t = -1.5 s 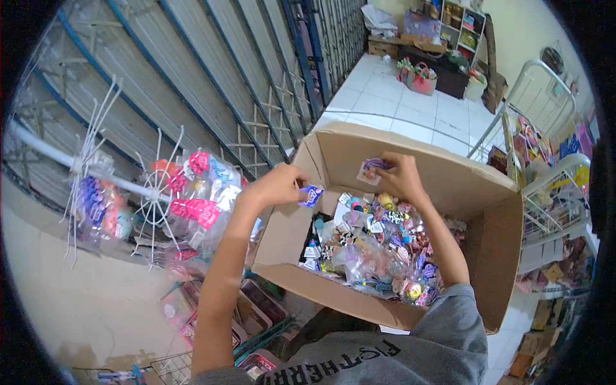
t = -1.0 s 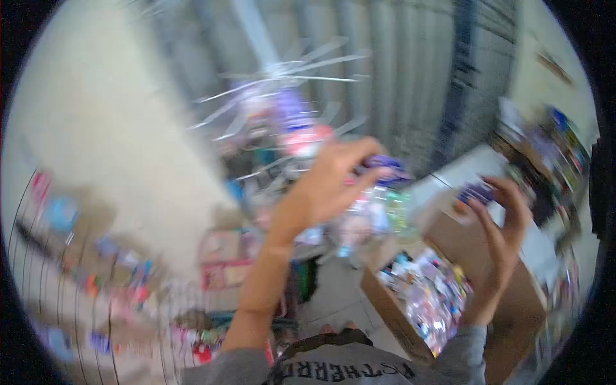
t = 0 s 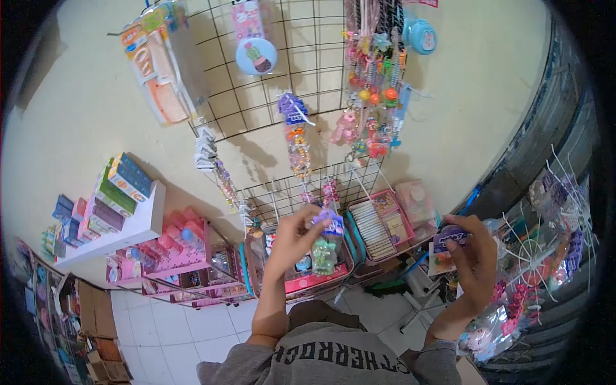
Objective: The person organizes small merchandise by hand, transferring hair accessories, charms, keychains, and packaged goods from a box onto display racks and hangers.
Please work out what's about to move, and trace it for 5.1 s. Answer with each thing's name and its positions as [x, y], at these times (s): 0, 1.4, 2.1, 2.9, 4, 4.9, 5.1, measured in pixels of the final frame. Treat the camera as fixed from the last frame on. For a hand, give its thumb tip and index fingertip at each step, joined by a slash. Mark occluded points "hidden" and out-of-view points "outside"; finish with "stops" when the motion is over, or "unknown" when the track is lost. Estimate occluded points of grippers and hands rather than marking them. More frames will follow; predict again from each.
purple-topped packet of green clips: [326, 243] [317, 130] stops
purple-topped packet of orange and multicolored clips: [447, 250] [506, 239] [538, 340] [541, 353] [555, 317] [567, 268] [570, 256]
white rotating wire display rack: [563, 212] [563, 212] [581, 215] [586, 220] stops
left hand: [327, 221]/[325, 213] [352, 150]/[340, 140] [556, 200]/[559, 183] [578, 253]/[587, 240] [572, 231]/[575, 230] [569, 219]/[568, 219] [566, 216]/[566, 214]
right hand: [451, 243]/[451, 220] [521, 242]/[527, 225] unknown

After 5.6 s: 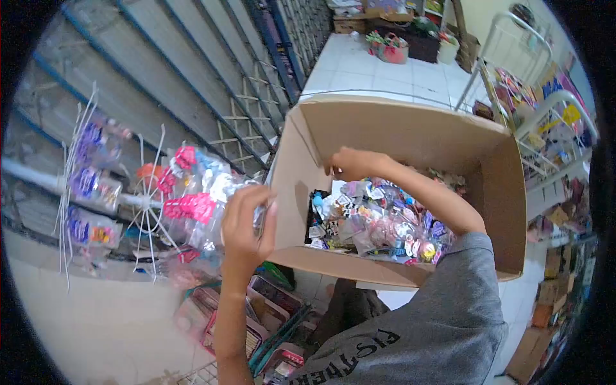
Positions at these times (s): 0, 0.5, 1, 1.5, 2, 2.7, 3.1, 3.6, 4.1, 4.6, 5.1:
cow-print pack with pink round mirror: hidden hidden hidden [407, 132] [385, 103] [95, 300] hidden hidden hidden hidden hidden
cow-print orange pack with white round mirror: hidden hidden hidden [337, 211] [303, 149] hidden hidden hidden hidden hidden hidden
left hand: [274, 206]/[269, 193] [323, 196]/[325, 194] [331, 239]/[332, 232] [326, 197]/[327, 190] [274, 137]/[279, 109] unknown
right hand: [334, 177]/[327, 171] [349, 214]/[347, 202] [394, 161]/[395, 159] [422, 98]/[423, 96] [397, 62]/[395, 55] unknown

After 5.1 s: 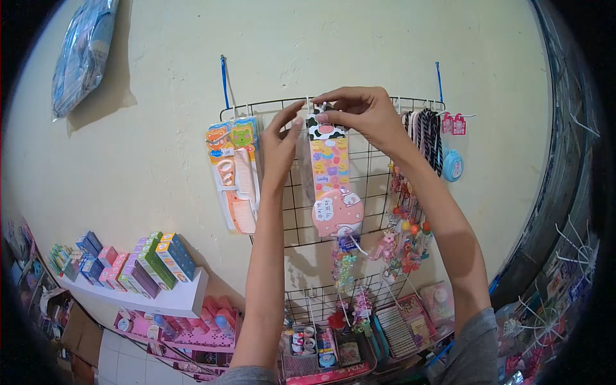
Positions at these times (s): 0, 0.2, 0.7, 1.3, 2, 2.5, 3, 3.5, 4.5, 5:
cow-print pack with pink round mirror: [332, 171] [330, 163] [318, 163] stops
cow-print pack with blue round mirror: hidden hidden hidden hidden hidden hidden hidden [375, 266] [331, 163] [334, 170]
purple-topped packet with pink charm: hidden hidden hidden hidden hidden hidden [481, 384] [241, 339] [205, 315] [213, 317]
left hand: [306, 125]/[303, 107] [287, 115]/[278, 93] [272, 278]/[279, 235] unknown
right hand: [324, 115]/[321, 104] [322, 117]/[319, 108] [415, 153]/[406, 115] unknown

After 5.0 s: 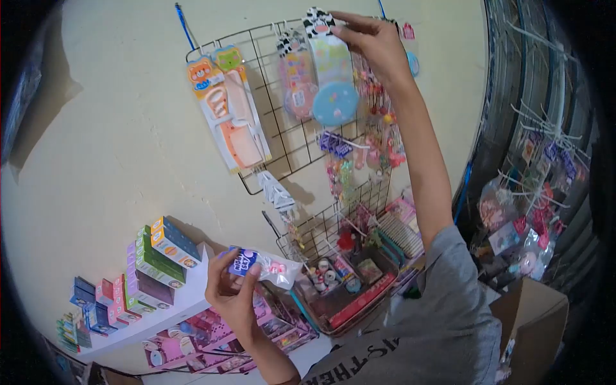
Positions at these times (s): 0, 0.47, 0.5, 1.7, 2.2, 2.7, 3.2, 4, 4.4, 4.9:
cow-print pack with blue round mirror: [330, 67] [332, 74] [332, 72] [304, 83] stops
purple-topped packet with pink charm: [265, 268] [259, 272] [260, 272] [451, 178] [575, 202] [587, 226] [582, 213] [573, 192] [563, 181] [562, 172]
left hand: [257, 268]/[235, 253] [252, 271]/[231, 256] [253, 272]/[232, 255] [451, 174]/[428, 146] [567, 174]/[565, 154] [541, 141]/[539, 129] [534, 123]/[531, 115] [530, 124]/[528, 122] [527, 123]/[525, 118] [548, 238]/[552, 228]
right hand: [338, 37]/[335, 20] [335, 37]/[332, 20] [335, 37]/[332, 20] [471, 158]/[467, 147] [583, 197]/[579, 204] unknown

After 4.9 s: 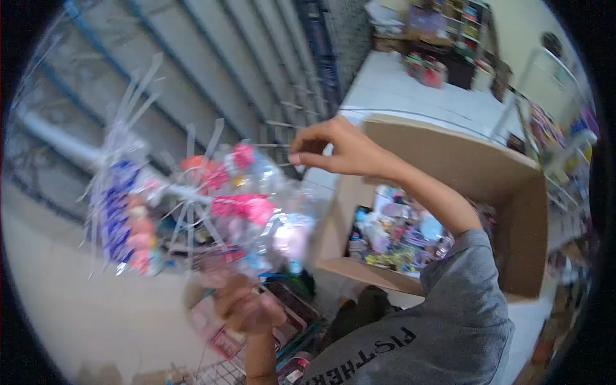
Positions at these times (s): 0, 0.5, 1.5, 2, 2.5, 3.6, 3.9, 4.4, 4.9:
white rotating wire display rack: [104, 159] [104, 159] [104, 159] [103, 162] [90, 177] [103, 161] stops
purple-topped packet with pink charm: [151, 173] [142, 163] [142, 163] [142, 163] hidden hidden hidden hidden hidden
purple-topped clear packet of small accessories: hidden hidden [326, 228] [268, 253] [247, 246] [185, 231] [181, 231] [147, 163] [147, 163]
left hand: [266, 296]/[247, 296] [381, 241]/[380, 230] [325, 253]/[321, 243] [94, 309]/[89, 294] [112, 349]/[95, 321] [98, 287]/[83, 270] [101, 286]/[85, 268] [113, 275]/[93, 255] [416, 159]/[418, 145]
right hand: [299, 158]/[297, 152] [398, 215]/[397, 208] [316, 228]/[316, 224] [248, 278]/[248, 270] [220, 277]/[215, 270] [141, 249]/[153, 248] [142, 246]/[153, 249] [170, 186]/[185, 182] [412, 202]/[411, 196]

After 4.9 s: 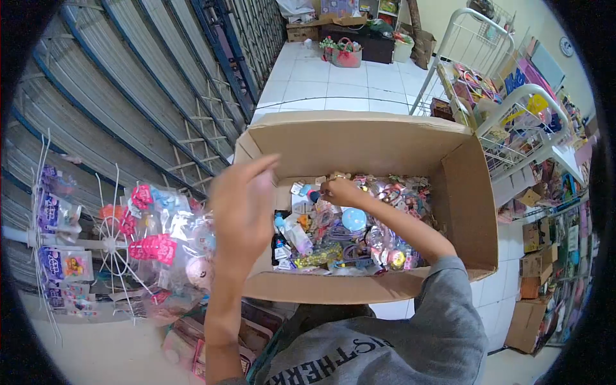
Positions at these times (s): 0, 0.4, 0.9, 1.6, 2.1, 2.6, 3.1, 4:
white rotating wire display rack: [34, 237] [34, 237] [34, 237] [34, 237] [34, 237] [32, 245] [27, 259] [27, 263]
small clear packet with polka-dot header: hidden [326, 191] [328, 161] [195, 214] [93, 283] [87, 331] [104, 358] hidden
purple-topped white packet with green charm: [294, 233] [296, 238] [291, 226] [150, 292] [130, 355] [134, 375] [141, 378] hidden
left hand: [265, 181]/[266, 162] [293, 224]/[289, 216] [287, 224]/[282, 216] [163, 317]/[156, 328] [140, 373]/[139, 377] [144, 384]/outside outside unknown
right hand: [324, 198]/[322, 192] [324, 198]/[326, 191] [338, 156]/[336, 145] [201, 200]/[191, 147] [84, 271]/[80, 258] [83, 318]/[75, 312] [103, 350]/[95, 344] unknown

